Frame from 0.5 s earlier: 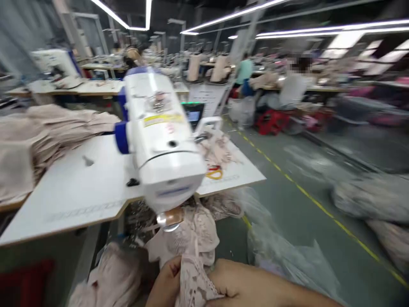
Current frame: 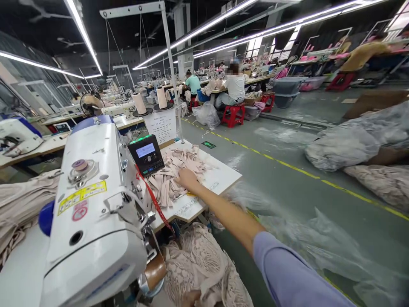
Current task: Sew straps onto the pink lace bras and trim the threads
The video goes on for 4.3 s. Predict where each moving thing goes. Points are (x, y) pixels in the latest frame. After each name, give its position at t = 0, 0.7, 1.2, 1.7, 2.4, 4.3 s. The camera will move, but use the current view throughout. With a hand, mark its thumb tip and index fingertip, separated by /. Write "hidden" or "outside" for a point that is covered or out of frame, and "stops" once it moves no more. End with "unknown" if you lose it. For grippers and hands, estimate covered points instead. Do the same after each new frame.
pink lace bra: outside outside outside (182, 294) outside (185, 291)
pink bra strap: (177, 178) (199, 298) (189, 300) (171, 262) hidden hidden
right hand: (173, 176)/(175, 175) (188, 237)/(189, 246) (184, 244)/(182, 251) (163, 245)/(166, 245) (153, 243)/(153, 247) (151, 243)/(152, 243)

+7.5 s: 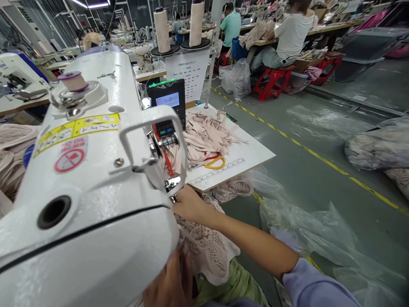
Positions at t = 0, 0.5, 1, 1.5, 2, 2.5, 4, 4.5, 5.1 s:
pink lace bra: (203, 247) (195, 246) (194, 255) (189, 268) outside outside (204, 271) (200, 286) outside
pink bra strap: hidden (181, 236) (170, 226) (176, 239) (184, 256) (208, 282) (229, 230) (202, 256) (197, 291)
left hand: (180, 250)/(175, 230) (143, 246)/(145, 242) (151, 246)/(150, 248) (157, 247)/(153, 248) (205, 305)/(211, 285) outside/(247, 301) (165, 280)/(164, 280) (178, 272)/(183, 261) (193, 293)/(194, 305)

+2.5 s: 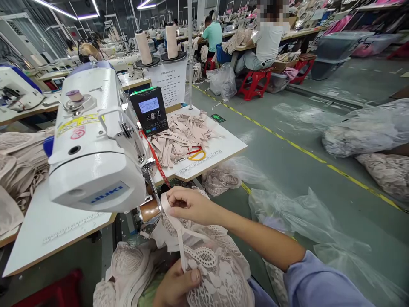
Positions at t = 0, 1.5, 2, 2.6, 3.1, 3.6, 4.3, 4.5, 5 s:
pink lace bra: (214, 277) (187, 242) (179, 244) (182, 261) (172, 268) (182, 266) (172, 271) (173, 272) (174, 252)
pink bra strap: (178, 232) (206, 207) (181, 224) (175, 246) (171, 243) (171, 256) (162, 245) (162, 248) (165, 235)
left hand: (197, 273)/(211, 248) (155, 250)/(155, 252) (162, 236)/(167, 231) (171, 246)/(173, 257) (164, 249)/(169, 249) (164, 263)/(169, 262) (159, 243)/(164, 246) (158, 244)/(163, 255) (158, 245)/(163, 244)
right hand: (168, 213)/(176, 212) (225, 168)/(232, 175) (186, 226)/(187, 225) (177, 250)/(176, 249) (178, 251)/(179, 252) (175, 268)/(176, 279) (165, 253)/(162, 262) (166, 254)/(161, 260) (168, 229)/(169, 236)

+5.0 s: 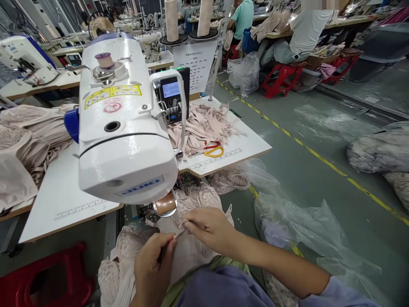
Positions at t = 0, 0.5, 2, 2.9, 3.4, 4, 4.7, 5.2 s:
pink lace bra: (190, 250) (191, 253) (186, 234) (192, 222) (194, 218) (192, 220) (185, 225) (142, 284)
pink bra strap: (180, 230) (184, 235) (165, 206) hidden hidden hidden (230, 214) (133, 229)
left hand: (173, 240)/(178, 240) (179, 240)/(184, 242) (157, 221)/(163, 206) (159, 217)/(166, 204) (158, 216)/(163, 203) (156, 217)/(162, 208) (160, 221)/(163, 220) (118, 258)/(130, 259)
right hand: (185, 225)/(185, 232) (188, 236)/(189, 246) (172, 206)/(164, 201) (176, 196)/(163, 188) (172, 192)/(161, 186) (171, 192)/(160, 186) (179, 205)/(183, 209) (128, 276)/(127, 244)

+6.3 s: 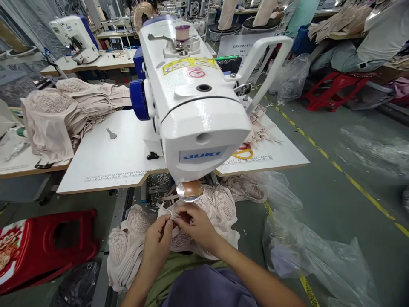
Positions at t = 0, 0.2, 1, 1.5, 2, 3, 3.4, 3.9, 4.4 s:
pink lace bra: (195, 237) (198, 236) (209, 228) (204, 236) (191, 239) (189, 237) (198, 233) (198, 229) (215, 225)
pink bra strap: (173, 213) (177, 214) (186, 218) (182, 221) (178, 217) (176, 217) (169, 209) (187, 197) (207, 185)
red and yellow scissors: (242, 152) (242, 152) (242, 145) (251, 192) (203, 228) (203, 234) (233, 216) (246, 147) (246, 147)
left hand: (173, 218)/(178, 221) (176, 217)/(180, 224) (184, 213)/(183, 226) (178, 214)/(183, 221) (180, 218)/(185, 225) (177, 216)/(179, 232) (170, 216)/(172, 214) (175, 210)/(175, 216) (196, 201)/(197, 215)
right hand: (176, 218)/(173, 213) (180, 218)/(175, 211) (237, 158)/(227, 150) (247, 192)/(247, 187) (208, 238)/(201, 221) (206, 241)/(198, 225) (229, 212)/(224, 204) (207, 224)/(200, 210) (205, 183)/(205, 188)

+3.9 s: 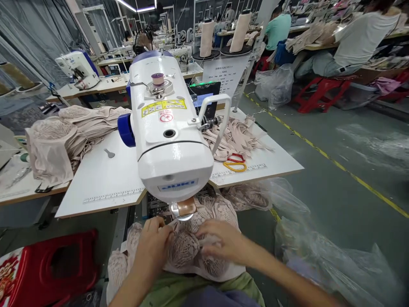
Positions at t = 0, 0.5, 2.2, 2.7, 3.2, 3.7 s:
pink lace bra: (195, 250) (209, 246) (188, 229) (189, 230) (195, 228) (197, 242)
pink bra strap: (182, 216) (199, 202) hidden hidden hidden (210, 218)
left hand: (171, 231)/(172, 237) (189, 220)/(192, 235) (172, 219)/(177, 211) (173, 216)/(181, 209) (174, 216)/(180, 210) (184, 240)/(181, 225)
right hand: (203, 244)/(197, 229) (197, 202)/(199, 205) unknown

